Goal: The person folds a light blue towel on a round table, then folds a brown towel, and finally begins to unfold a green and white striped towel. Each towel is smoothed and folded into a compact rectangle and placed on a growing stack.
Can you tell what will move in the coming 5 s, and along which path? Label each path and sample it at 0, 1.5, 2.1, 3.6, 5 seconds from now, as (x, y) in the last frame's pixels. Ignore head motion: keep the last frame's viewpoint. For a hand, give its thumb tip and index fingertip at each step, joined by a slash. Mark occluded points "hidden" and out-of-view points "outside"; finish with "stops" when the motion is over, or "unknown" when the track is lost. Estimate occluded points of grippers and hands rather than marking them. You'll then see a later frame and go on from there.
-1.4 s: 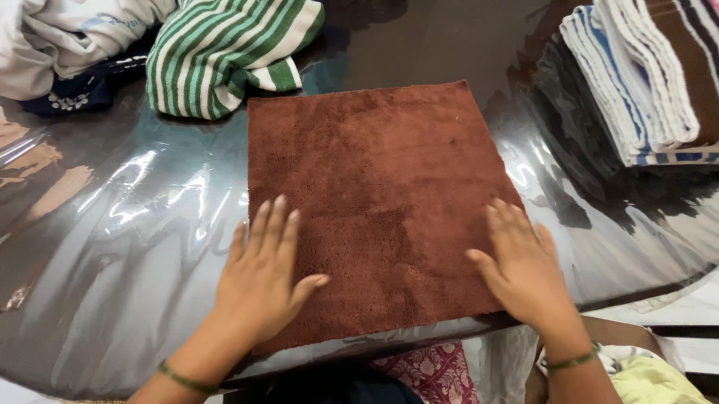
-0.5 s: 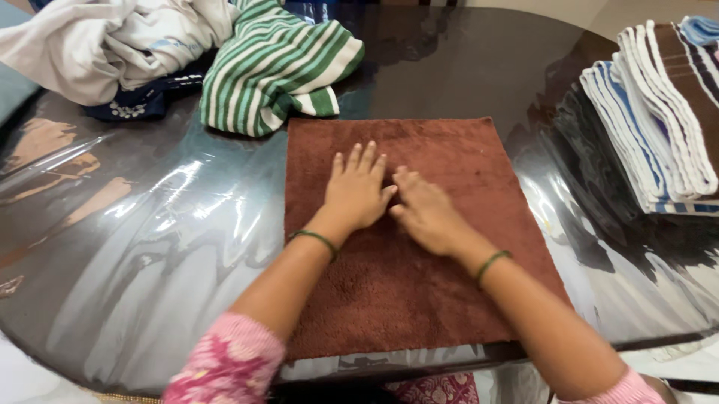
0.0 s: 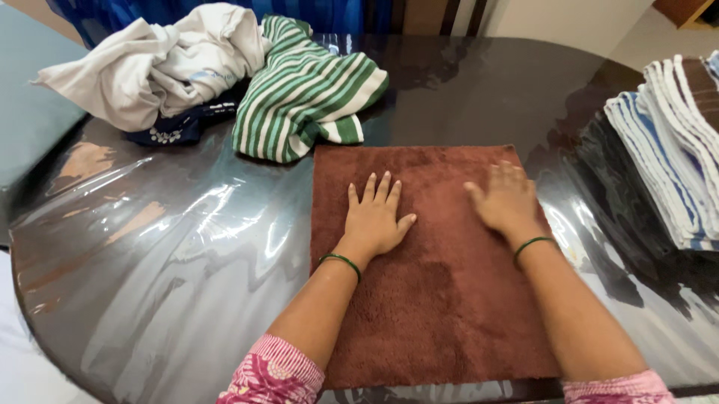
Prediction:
left hand: (413, 217)/(394, 181) (418, 217)/(368, 173) (435, 190)/(406, 162) (418, 216)/(399, 177) (398, 207)/(386, 165)
right hand: (468, 184)/(495, 161) (465, 170)/(493, 149) (431, 195)/(432, 167) (408, 207)/(409, 179) (423, 198)/(424, 164)

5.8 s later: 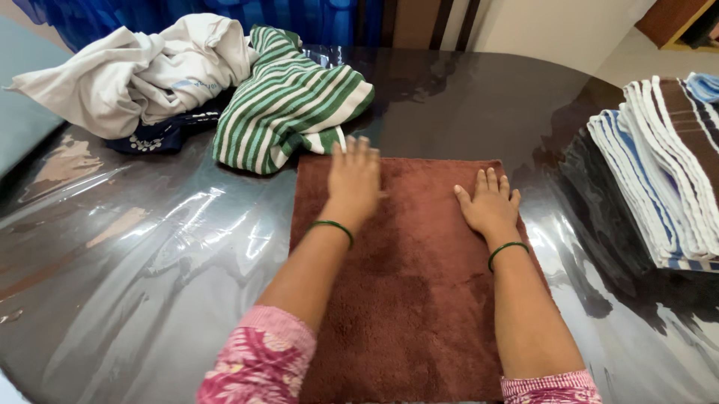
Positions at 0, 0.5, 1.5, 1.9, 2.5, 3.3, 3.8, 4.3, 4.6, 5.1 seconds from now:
left hand: (380, 187)/(373, 148) (367, 188)/(342, 157) (331, 185)/(305, 154) (385, 198)/(367, 166) (379, 214)/(371, 175) (354, 196)/(338, 164) (351, 196)/(333, 166) (364, 208)/(356, 166) (367, 217)/(358, 179) (358, 204)/(338, 173)
right hand: (457, 189)/(483, 167) (423, 204)/(433, 175) (421, 197)/(436, 165) (418, 201)/(428, 172) (397, 211)/(402, 177) (425, 188)/(447, 157) (429, 182)/(449, 157) (374, 219)/(395, 184) (415, 236)/(434, 202) (529, 298)/(555, 264)

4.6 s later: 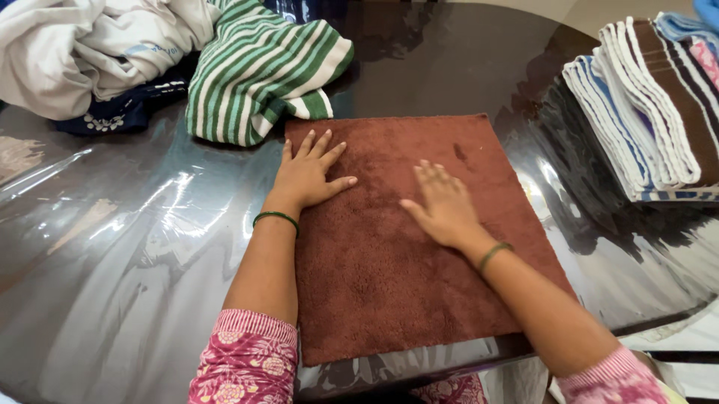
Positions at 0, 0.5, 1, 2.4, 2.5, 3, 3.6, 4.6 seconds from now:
brown towel: (413, 224) (413, 224) (413, 224) (396, 187) (397, 192) (392, 189) (395, 188) (384, 193)
left hand: (355, 184)/(342, 145) (344, 171)/(321, 141) (353, 388)/(351, 288) (305, 144)/(285, 125) (302, 167)/(278, 132) (282, 173)/(272, 133) (369, 205)/(338, 157) (458, 208)/(424, 162)
right hand: (404, 198)/(420, 163) (515, 247)/(539, 214) (542, 329)/(558, 275) (486, 143)/(505, 120) (484, 159)/(499, 126) (478, 161)/(481, 134) (388, 197)/(396, 157) (474, 193)/(501, 167)

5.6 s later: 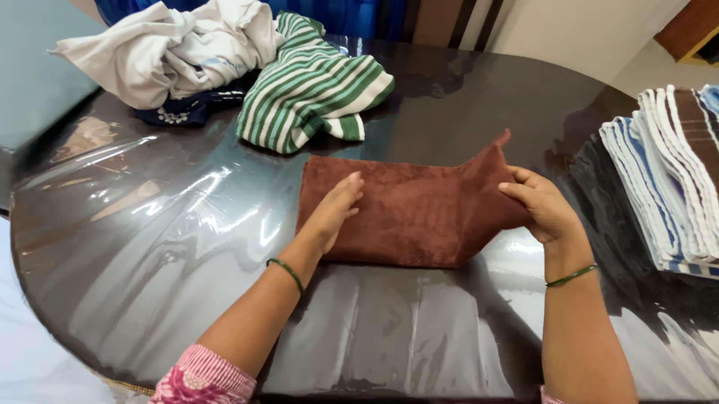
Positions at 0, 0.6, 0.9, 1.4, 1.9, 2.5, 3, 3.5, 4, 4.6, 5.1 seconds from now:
brown towel: (410, 211) (376, 209) (379, 209) (372, 211) (373, 209) (368, 209) stops
left hand: (353, 178)/(360, 175) (337, 175)/(343, 168) (348, 205)/(341, 170) (336, 189)/(325, 190) (333, 187)/(328, 191) (326, 185)/(317, 184) (334, 188)/(329, 148) (387, 219)/(364, 181) (352, 203)/(316, 169) (384, 227)/(350, 181) (385, 217)/(356, 169)
right hand: (503, 184)/(492, 171) (381, 162)/(379, 144) (423, 204)/(431, 176) (409, 218)/(418, 180) (407, 215)/(413, 180) (400, 217)/(406, 182) (392, 225)/(399, 187) (378, 230)/(387, 193) (407, 209)/(428, 179) (390, 223)/(398, 188) (417, 195)/(423, 165)

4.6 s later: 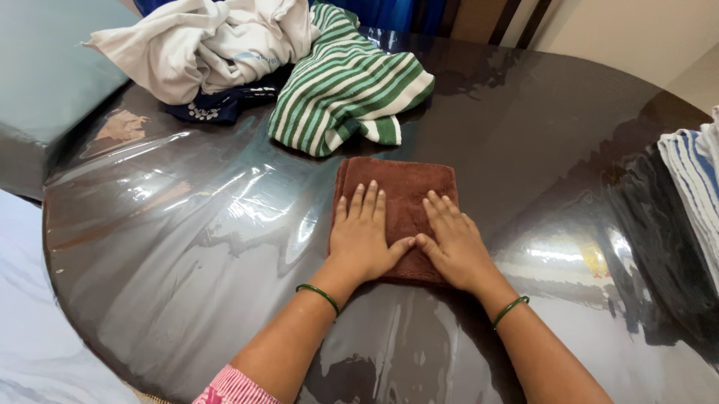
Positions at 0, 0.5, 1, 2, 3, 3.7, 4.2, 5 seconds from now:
brown towel: (398, 219) (398, 219) (398, 219) (398, 219) (398, 219) (395, 218) (479, 168) (418, 221)
left hand: (411, 240)/(377, 189) (412, 229)/(385, 177) (407, 241)/(383, 191) (376, 223)/(355, 184) (405, 244)/(387, 194) (433, 289)/(419, 214) (424, 243)/(404, 191) (365, 191)/(322, 151)
right hand: (417, 236)/(427, 198) (448, 209)/(455, 176) (378, 201)/(380, 172) (376, 217)/(388, 178) (382, 207)/(396, 178) (420, 198)/(454, 164) (489, 166)/(501, 122) (446, 221)/(461, 185)

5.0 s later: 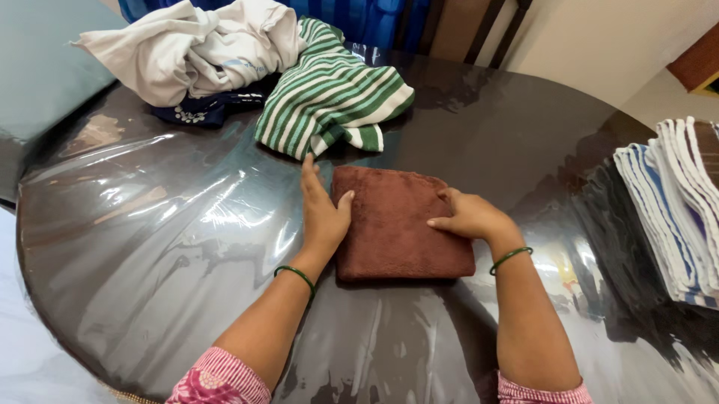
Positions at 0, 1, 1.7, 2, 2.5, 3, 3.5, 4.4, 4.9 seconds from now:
brown towel: (401, 222) (390, 223) (390, 223) (390, 223) (390, 223) (390, 223) (393, 226) (397, 233) (485, 233)
left hand: (350, 193)/(309, 153) (390, 229)/(371, 187) (381, 219)/(369, 187) (366, 208)/(334, 174) (388, 218)/(363, 181) (361, 203)/(325, 169) (374, 225)/(339, 187) (367, 231)/(347, 197) (486, 219)/(468, 179)
right hand: (428, 223)/(441, 190) (401, 217)/(424, 184) (382, 223)/(391, 187) (414, 207)/(434, 182) (386, 211)/(391, 180) (432, 207)/(449, 186) (418, 223)/(447, 195) (430, 220)/(444, 193) (559, 266)/(497, 273)

